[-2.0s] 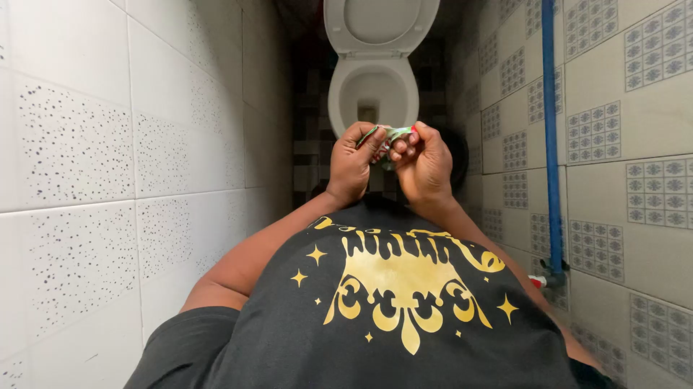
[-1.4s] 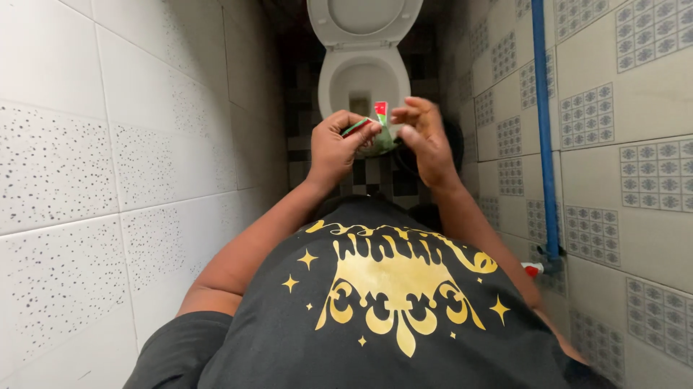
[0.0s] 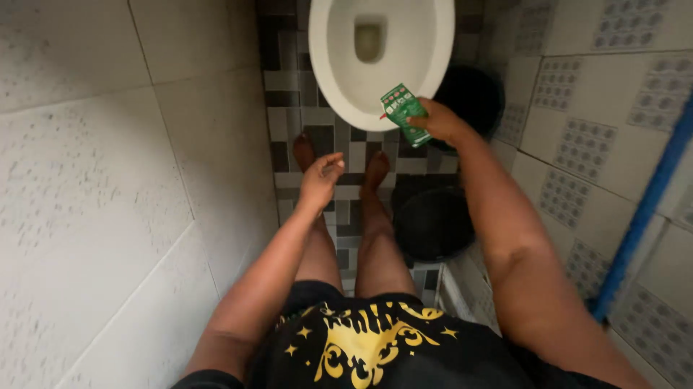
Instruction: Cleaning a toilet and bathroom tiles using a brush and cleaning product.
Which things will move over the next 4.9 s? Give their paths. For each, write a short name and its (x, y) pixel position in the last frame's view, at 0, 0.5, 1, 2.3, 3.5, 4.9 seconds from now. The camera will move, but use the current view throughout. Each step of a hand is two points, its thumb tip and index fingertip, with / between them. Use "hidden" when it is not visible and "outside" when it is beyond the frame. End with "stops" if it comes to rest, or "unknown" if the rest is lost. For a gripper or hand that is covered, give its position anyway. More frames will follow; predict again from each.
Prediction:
green cleaning product sachet: (406, 115) (366, 95) (358, 88) (360, 61) (420, 42) (408, 46)
left hand: (342, 165)/(341, 156) (323, 128)/(322, 122) (323, 195)/(335, 192) (341, 208)/(337, 200) (343, 194)/(343, 189) (344, 159)/(342, 149)
right hand: (407, 121)/(406, 108) (375, 99)/(373, 88) (353, 87)/(344, 78) (365, 62)/(364, 56) (426, 49)/(438, 43) (414, 62)/(416, 53)

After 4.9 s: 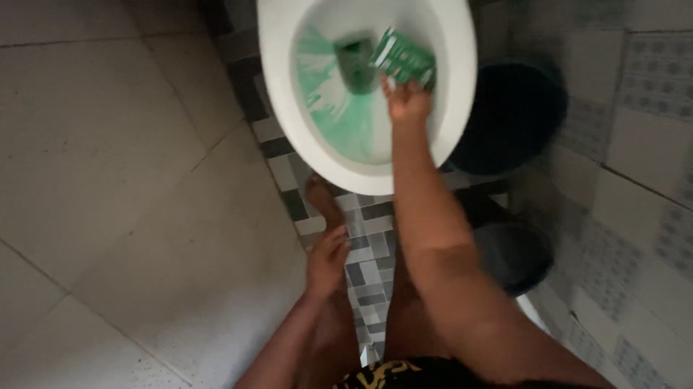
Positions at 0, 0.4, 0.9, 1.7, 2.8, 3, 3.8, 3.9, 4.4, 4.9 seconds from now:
green cleaning product sachet: (404, 58) (393, 24) (354, 52) (425, 49) (398, 21) (393, 15) (420, 10) (420, 9) (389, 50) (408, 96)
left hand: (348, 245)/(344, 229) (359, 245)/(356, 229) (357, 243)/(354, 229) (358, 247)/(355, 230) (357, 251)/(354, 236) (356, 250)/(352, 235) (362, 252)/(357, 237) (363, 252)/(358, 238) (363, 252)/(358, 236) (362, 260)/(358, 247)
right hand: (416, 77)/(416, 63) (417, 29)/(417, 17) (363, 51)/(375, 14) (430, 44)/(434, 37) unknown

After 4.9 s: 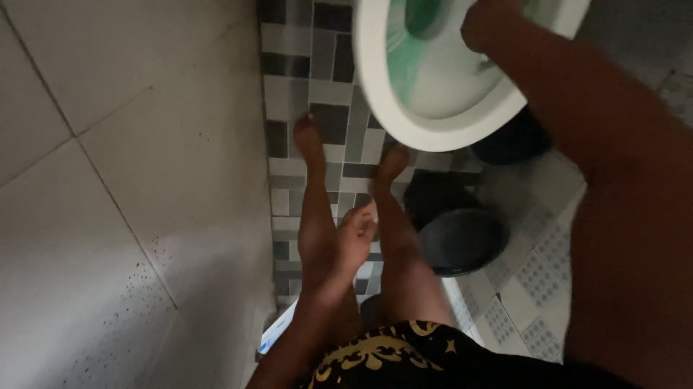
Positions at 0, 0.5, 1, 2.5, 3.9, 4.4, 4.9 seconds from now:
green cleaning product sachet: (485, 65) (455, 103) (436, 104) hidden (497, 23) (461, 75) (457, 95)
left hand: (373, 223)/(369, 208) (370, 215)/(365, 199) (366, 217)/(364, 199) (369, 217)/(366, 201) (367, 204)/(362, 188) stops
right hand: (468, 54)/(467, 58) (469, 75)/(471, 74) (443, 94)/(446, 95) (442, 89)/(449, 93) (503, 0)/(511, 9) (482, 59)/(487, 61) (471, 86)/(467, 70)

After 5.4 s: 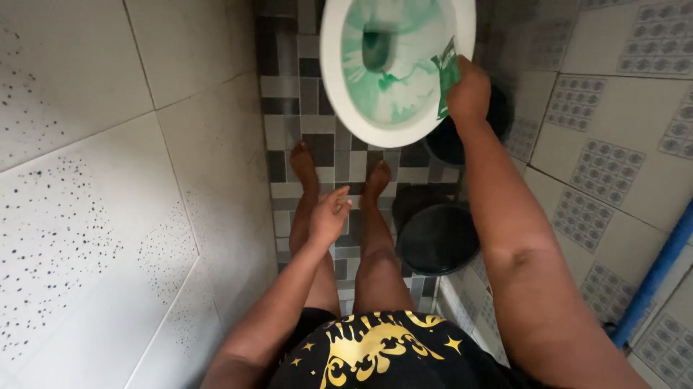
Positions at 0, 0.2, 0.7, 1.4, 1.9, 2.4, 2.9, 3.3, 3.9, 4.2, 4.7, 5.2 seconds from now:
green cleaning product sachet: (447, 78) (450, 81) (435, 131) (521, 139) (525, 182) (508, 213) (454, 211) (412, 145) (392, 87) (398, 65) (392, 56) (396, 76)
left hand: (349, 201)/(346, 187) (350, 202)/(348, 187) (351, 205)/(348, 189) (356, 217)/(352, 198) (363, 238)/(359, 214) (431, 260)/(423, 226) (411, 238)/(404, 214) (391, 166)/(382, 149) (384, 73)/(385, 61) (391, 55)/(394, 35) (384, 38)/(392, 25) (392, 61)/(405, 51)
right hand: (460, 83)/(459, 58) (466, 88)/(464, 60) (447, 142)/(453, 125) (521, 154)/(534, 149) (525, 196)/(538, 190) (511, 232)/(526, 217) (458, 238)/(464, 212) (396, 175)/(395, 157) (390, 102)/(393, 95) (391, 85)/(390, 78) (377, 122)/(368, 120) (383, 128)/(379, 126)

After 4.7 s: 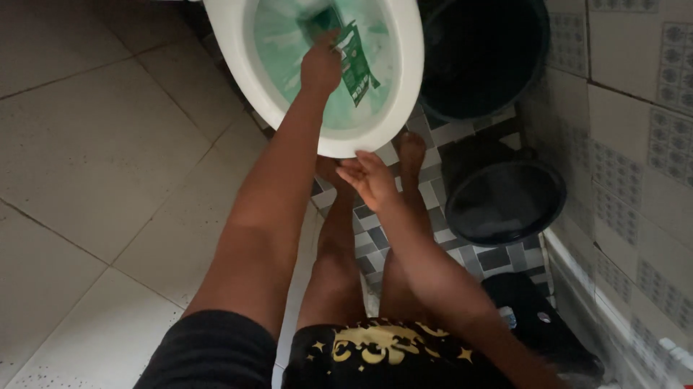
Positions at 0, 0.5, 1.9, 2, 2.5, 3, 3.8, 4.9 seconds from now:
green cleaning product sachet: (355, 64) (368, 86) (347, 36) (349, 46) (358, 36) (270, 7) (317, 53) (357, 108)
left hand: (336, 51)/(337, 30) (355, 71)/(365, 53) (354, 34)/(348, 35) (355, 45)/(347, 45) (376, 41)/(352, 51) (307, 3)/(310, 1) (322, 76)/(307, 78) (366, 109)/(362, 100)
right hand: (363, 154)/(357, 151) (373, 159)/(370, 154) (377, 153)/(373, 147) (376, 152)/(373, 146) (380, 149)/(376, 143) (382, 152)/(376, 147) (374, 161)/(368, 154) (366, 101)/(364, 101)

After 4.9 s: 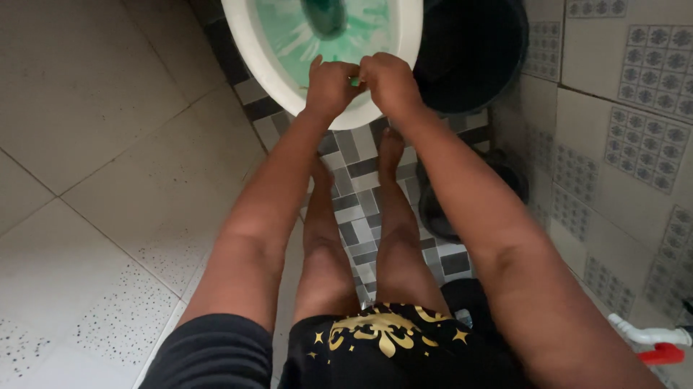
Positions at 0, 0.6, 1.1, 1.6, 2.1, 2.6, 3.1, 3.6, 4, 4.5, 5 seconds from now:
green cleaning product sachet: (356, 81) (366, 74) (368, 80) (368, 81) (368, 97) (367, 114) (375, 128) (396, 97) (490, 95) (509, 130) (418, 77)
left hand: (364, 86)/(361, 76) (370, 84)/(364, 78) (361, 94)/(354, 84) (349, 81)/(349, 83) (354, 86)/(353, 84) (359, 100)/(356, 93) (364, 96)/(365, 95) (276, 125)/(247, 94) (509, 222)/(474, 183) (494, 192)/(493, 186) (430, 109)/(446, 126)
right hand: (368, 74)/(366, 73) (388, 63)/(383, 62) (385, 73)/(379, 71) (384, 80)/(373, 75) (379, 94)/(372, 89) (379, 114)/(378, 116) (381, 138)/(380, 137) (441, 136)/(450, 131) (491, 152)/(491, 136) (511, 214)/(484, 217) (431, 172)/(432, 166)

